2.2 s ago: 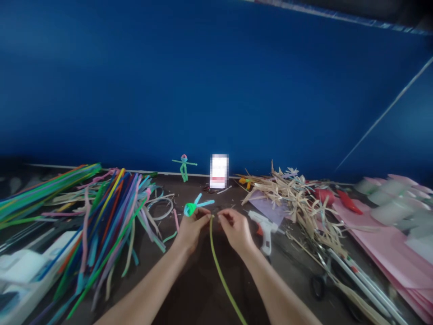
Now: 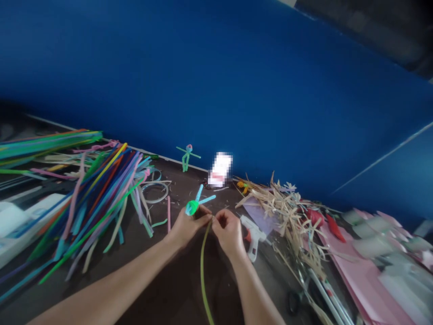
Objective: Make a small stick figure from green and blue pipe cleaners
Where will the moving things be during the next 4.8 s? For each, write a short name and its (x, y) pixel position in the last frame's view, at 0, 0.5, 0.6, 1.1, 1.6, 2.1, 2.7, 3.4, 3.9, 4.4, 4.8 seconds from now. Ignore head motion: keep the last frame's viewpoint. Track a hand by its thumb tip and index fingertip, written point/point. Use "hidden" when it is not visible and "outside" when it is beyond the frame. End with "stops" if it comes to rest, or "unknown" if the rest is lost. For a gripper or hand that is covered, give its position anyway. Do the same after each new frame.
green and blue pipe cleaner figure: (194, 207) (194, 206) (195, 206) (198, 204) (197, 206) (195, 207) (189, 207) (192, 204) (196, 203) (189, 212) (185, 200)
yellow-green pipe cleaner: (202, 273) (202, 272) (202, 273) (202, 274) (199, 274) (200, 275) (211, 265) (273, 196) (253, 271) (255, 200) (236, 199)
right hand: (214, 218)/(216, 225) (215, 220)/(215, 222) (215, 220)/(216, 221) (216, 222)/(216, 224) (217, 224)/(215, 226) (218, 223)/(215, 227) (212, 225)/(211, 215) (215, 215)/(213, 218) (223, 220)/(217, 226) (218, 216)/(215, 223) (221, 229)/(216, 213)

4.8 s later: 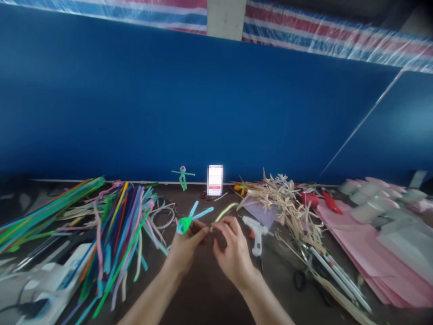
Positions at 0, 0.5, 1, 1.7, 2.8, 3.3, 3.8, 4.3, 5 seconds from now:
green and blue pipe cleaner figure: (185, 223) (181, 226) (178, 230) (185, 231) (211, 230) (214, 232) (201, 224) (211, 232) (207, 235)
yellow-green pipe cleaner: (227, 209) (233, 221) (208, 266) (235, 313) (252, 293) (263, 282) (243, 295) (234, 298) (230, 291)
left hand: (210, 228)/(205, 231) (207, 230)/(204, 232) (207, 229)/(203, 229) (206, 233)/(204, 237) (196, 224)/(199, 227) (206, 243)/(215, 229) (191, 230)/(205, 222) (205, 241)/(209, 235) (210, 239)/(211, 235)
right hand: (220, 238)/(212, 227) (214, 235)/(210, 236) (205, 241)/(209, 243) (214, 244)/(211, 242) (221, 237)/(220, 240) (234, 232)/(235, 233) (233, 232)/(231, 233) (223, 234)/(221, 234) (208, 242)/(213, 241)

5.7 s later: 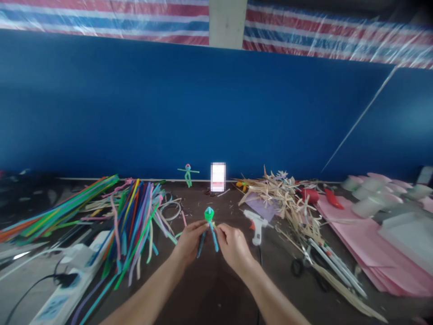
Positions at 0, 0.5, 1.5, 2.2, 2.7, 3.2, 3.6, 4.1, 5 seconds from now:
green and blue pipe cleaner figure: (209, 221) (214, 224) (207, 227) (201, 222) (200, 222) (205, 224) (206, 224) (204, 224) (201, 223)
yellow-green pipe cleaner: (214, 227) (214, 229) hidden (209, 232) (212, 235) (262, 317) (261, 316) (259, 315) (257, 302)
left hand: (212, 224)/(212, 223) (214, 229)/(216, 230) (210, 234)/(210, 223) (210, 230)/(205, 220) (211, 231)/(207, 220) (209, 236)/(207, 229) (208, 236)/(207, 228) unknown
right hand: (219, 229)/(217, 239) (217, 228)/(215, 239) (217, 239)/(217, 245) (218, 236)/(215, 242) (220, 238)/(216, 242) (223, 242)/(221, 248) (221, 245)/(217, 249) (223, 240)/(219, 242) (224, 238)/(222, 242)

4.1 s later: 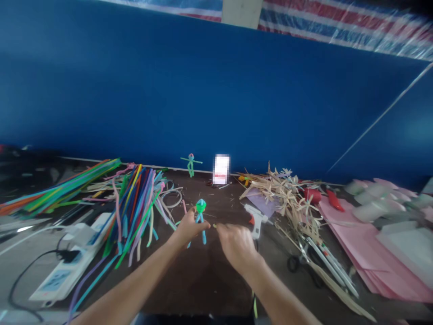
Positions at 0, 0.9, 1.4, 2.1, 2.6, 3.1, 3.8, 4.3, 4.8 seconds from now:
green and blue pipe cleaner figure: (205, 214) (202, 213) (203, 212) (210, 215) (213, 218) stops
yellow-green pipe cleaner: (255, 305) (254, 293) (253, 292) (252, 267) (254, 272) (251, 264) (244, 266) (242, 263) (239, 263)
right hand: (223, 232)/(219, 234) (225, 230)/(222, 233) (222, 230)/(218, 231) (229, 214)/(224, 214) (222, 220)/(219, 223) (218, 222)/(218, 229) (216, 220)/(217, 223) stops

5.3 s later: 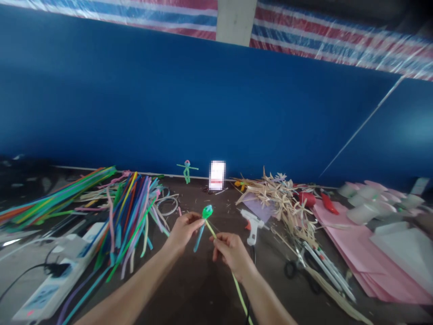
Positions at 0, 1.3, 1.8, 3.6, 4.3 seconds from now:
yellow-green pipe cleaner: (234, 275) (252, 256) (214, 229) (219, 222) (223, 255)
right hand: (212, 238)/(209, 241) (215, 229)/(214, 234) (214, 232)/(211, 229) (220, 225)/(214, 215) (216, 221)/(215, 230)

